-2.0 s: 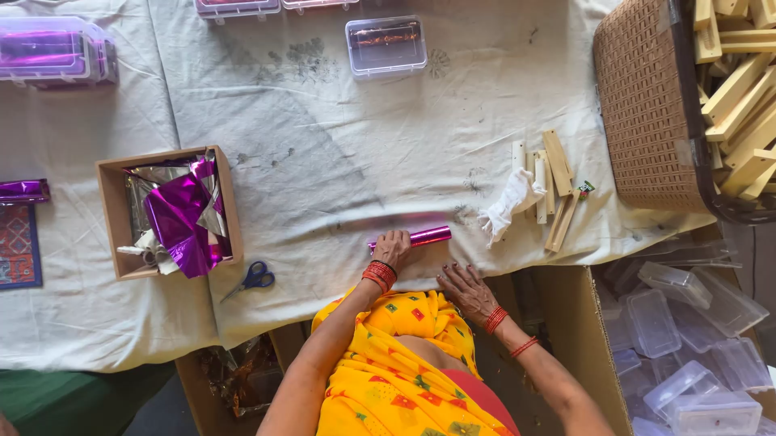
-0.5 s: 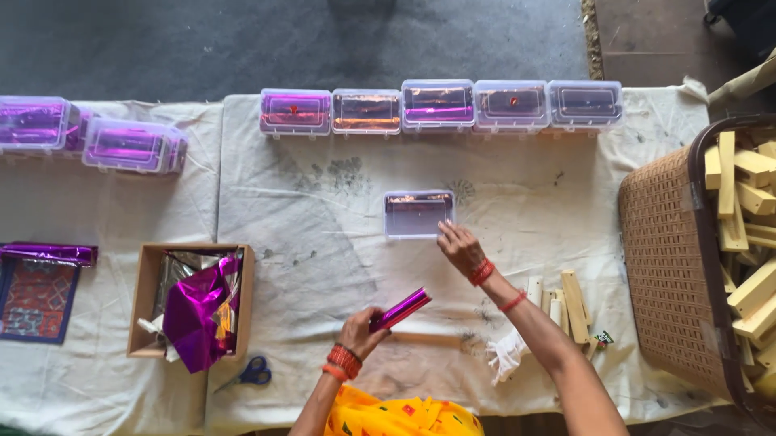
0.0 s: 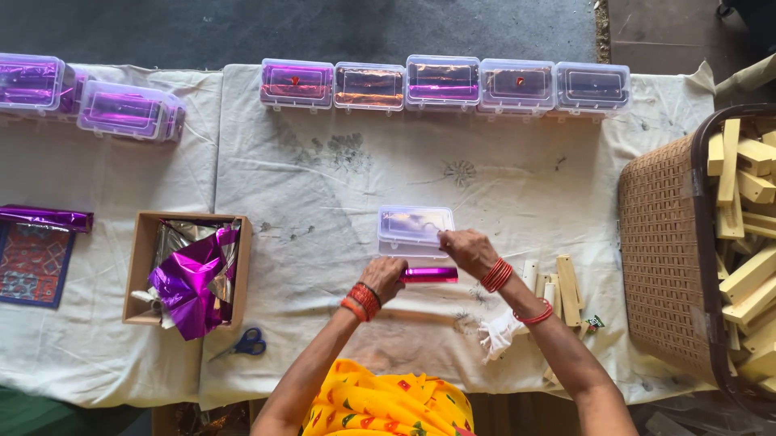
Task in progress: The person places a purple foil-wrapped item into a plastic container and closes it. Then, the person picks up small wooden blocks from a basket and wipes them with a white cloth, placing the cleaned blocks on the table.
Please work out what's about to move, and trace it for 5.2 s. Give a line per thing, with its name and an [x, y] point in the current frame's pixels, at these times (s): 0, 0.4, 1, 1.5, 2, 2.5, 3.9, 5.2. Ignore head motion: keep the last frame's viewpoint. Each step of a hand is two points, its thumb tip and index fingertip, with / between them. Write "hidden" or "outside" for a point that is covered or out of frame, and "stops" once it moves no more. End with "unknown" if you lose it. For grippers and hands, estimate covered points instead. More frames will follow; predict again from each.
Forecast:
purple foil-wrapped stick: [418, 276] [415, 238] [410, 228] [410, 227] [413, 226] [414, 228] [417, 224] [420, 210]
clear plastic lidded container: [415, 231] [415, 228] [413, 225] [411, 222] [411, 221] [413, 221] [416, 217] [420, 209]
left hand: [404, 282]/[402, 269] [402, 241]/[402, 230] [398, 229]/[401, 230] [409, 226]/[409, 219] [417, 222]/[415, 217] [407, 227]/[410, 223] [387, 225]/[380, 205] [378, 276]/[378, 260]
right hand: [440, 242]/[445, 238] [446, 219]/[450, 215] [444, 224]/[445, 218] [440, 228]/[444, 221] [440, 229]/[445, 223] [441, 230]/[444, 223] [439, 240]/[439, 229] [439, 231]/[441, 231]

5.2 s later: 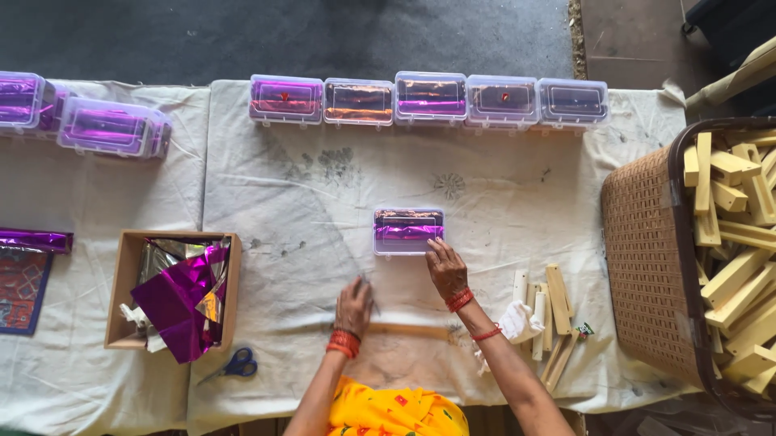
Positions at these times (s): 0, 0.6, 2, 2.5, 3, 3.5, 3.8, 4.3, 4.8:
purple foil-wrapped stick: [409, 231] [398, 169] [398, 159] stops
clear plastic lidded container: [409, 231] [398, 166] [398, 157] stops
white wiping cloth: [512, 327] [512, 327] [471, 328] stops
right hand: [429, 252]/[431, 253] [415, 192]/[416, 189] [469, 321]/[465, 309] [504, 323]/[515, 302] [704, 239]/[720, 230] [751, 238]/[760, 230] outside [748, 247]/[737, 246] [712, 237]/[769, 239]

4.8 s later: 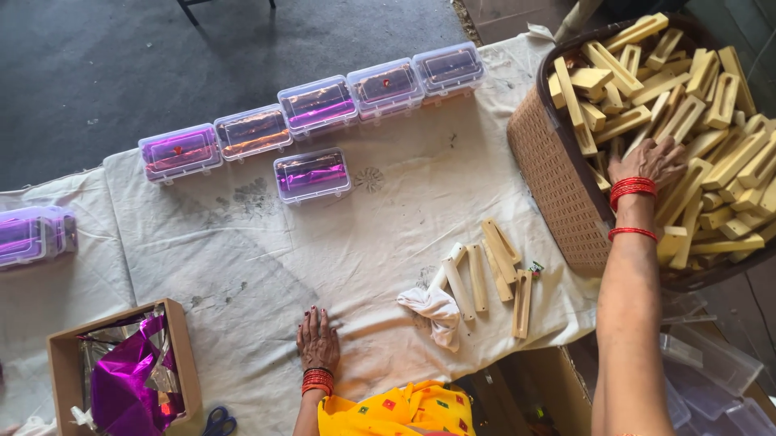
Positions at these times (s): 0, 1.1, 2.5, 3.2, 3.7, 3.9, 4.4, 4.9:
slotted wooden block: hidden [593, 187] [471, 256] [352, 335] [369, 325] stops
slotted wooden block: hidden [585, 133] [476, 248] stops
slotted wooden block: hidden [639, 126] [504, 241] [502, 249] stops
off-white rounded block: [458, 289] [458, 289] [458, 289] [458, 289] [446, 306] [446, 292] [348, 346] [349, 344]
left hand: [333, 329]/[323, 307] [332, 336]/[321, 314] [337, 334]/[330, 321] [352, 328]/[358, 325] [356, 324]/[369, 314] [356, 325]/[369, 314] [363, 328]/[371, 310] [363, 328]/[370, 309]
right hand: [612, 153]/[656, 139] [635, 162]/[625, 161] [468, 284]/[488, 260] [464, 300]/[464, 292] [455, 311]/[462, 287] [454, 295]/[469, 272] [372, 339]/[377, 312] [370, 344]/[375, 317]

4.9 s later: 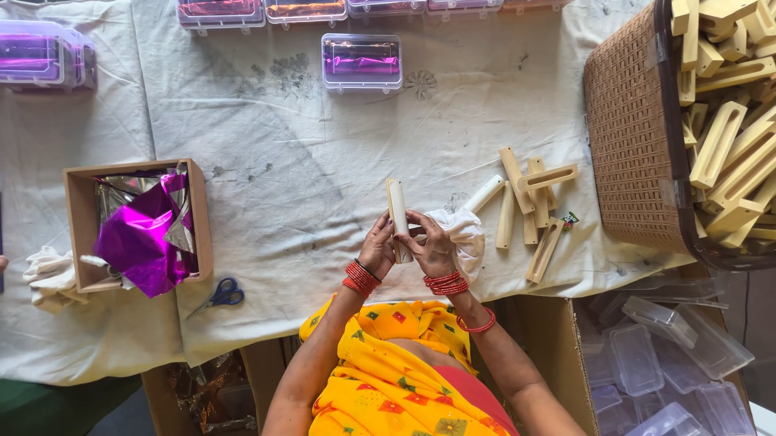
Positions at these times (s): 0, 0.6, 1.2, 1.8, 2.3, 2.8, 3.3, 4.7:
slotted wooden block: [517, 180] [517, 180] [517, 180] [476, 174] [395, 207] [398, 211] [410, 221] [412, 229]
off-white rounded block: [399, 212] [405, 217] [491, 208] stops
left hand: [392, 221]/[400, 206] [390, 229]/[395, 217] [381, 232]/[386, 226] [392, 217]/[397, 209] [387, 219]/[390, 204] [392, 222]/[390, 203] [401, 240]/[398, 212] [402, 245]/[408, 229]
right hand: [397, 236]/[406, 212] [408, 235]/[416, 212] [492, 212]/[505, 203] [476, 207]/[476, 200] [398, 242]/[407, 224] [394, 250]/[406, 227] [422, 220]/[428, 185] [431, 196]/[419, 191]

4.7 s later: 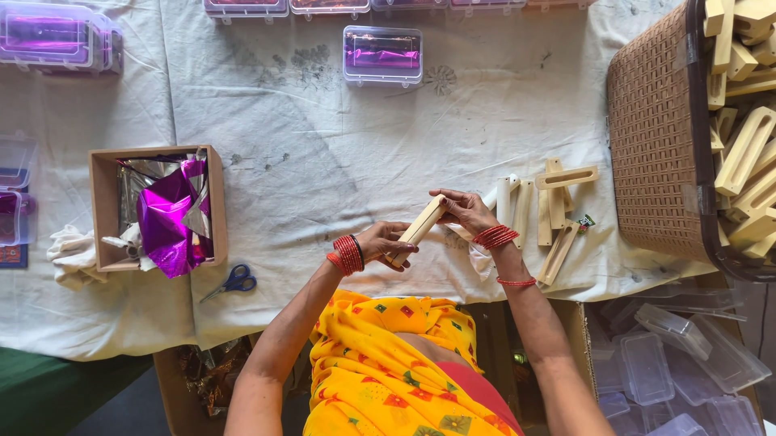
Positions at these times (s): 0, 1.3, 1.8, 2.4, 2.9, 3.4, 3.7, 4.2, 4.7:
white wiping cloth: [478, 252] [401, 240] [388, 240] [357, 269] [347, 263] [355, 259] [361, 263] [351, 300] [335, 298]
slotted wooden block: [415, 228] [406, 220] [396, 223] [389, 215] [354, 229] [358, 219] [368, 209] [377, 214] [362, 213]
slotted wooden block: [422, 230] [402, 212] stops
slotted wooden block: [567, 177] [567, 177] [567, 177] [567, 177] [567, 177] [574, 180] [571, 199] stops
cream rounded wooden block: [523, 213] [523, 213] [523, 213] [523, 213] [523, 213] [539, 190] [527, 211] stops
left hand: [411, 246]/[419, 230] [397, 239]/[400, 221] [380, 241]/[395, 218] [377, 217]/[391, 213] [350, 237]/[360, 230] [345, 232]/[357, 230] [389, 234]/[374, 211] [360, 218]/[372, 199] [359, 221]/[359, 188]
right hand: [443, 198]/[431, 193] [423, 246]/[406, 230] [401, 245]/[385, 230] [388, 258]/[364, 245] [447, 221]/[453, 191] [527, 199]/[526, 193] [383, 261]/[376, 244] [373, 275]/[357, 262] [358, 264]/[342, 258]

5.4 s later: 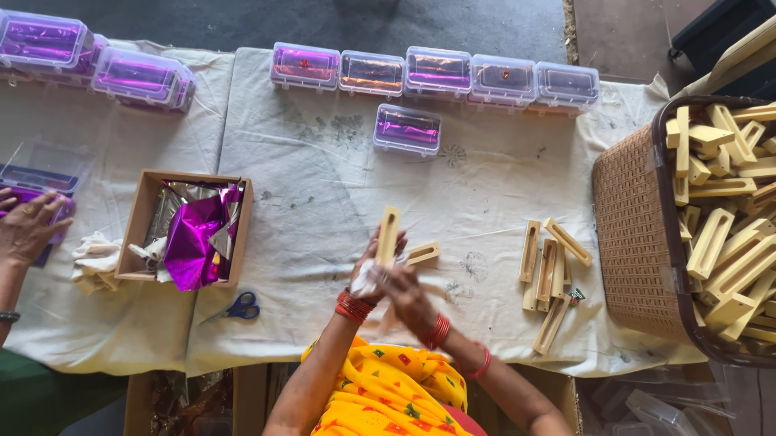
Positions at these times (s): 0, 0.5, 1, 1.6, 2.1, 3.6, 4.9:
white wiping cloth: [367, 281] [369, 287] [381, 262] [380, 275] [405, 240] [391, 268] [403, 261]
slotted wooden block: [387, 242] [382, 242] [394, 241] [400, 239] [411, 256] [406, 245] [416, 241]
left hand: [372, 241]/[381, 223] [372, 239]/[378, 219] [384, 240]/[393, 220] [389, 234]/[400, 216] [409, 254]/[419, 233] [398, 244]/[407, 232] [378, 237]/[415, 236]
right hand: [386, 283]/[374, 268] [386, 290]/[372, 277] [396, 276]/[390, 257] [397, 287]/[387, 267] [411, 258]/[408, 234] [405, 282]/[400, 264] [405, 279]/[396, 263]

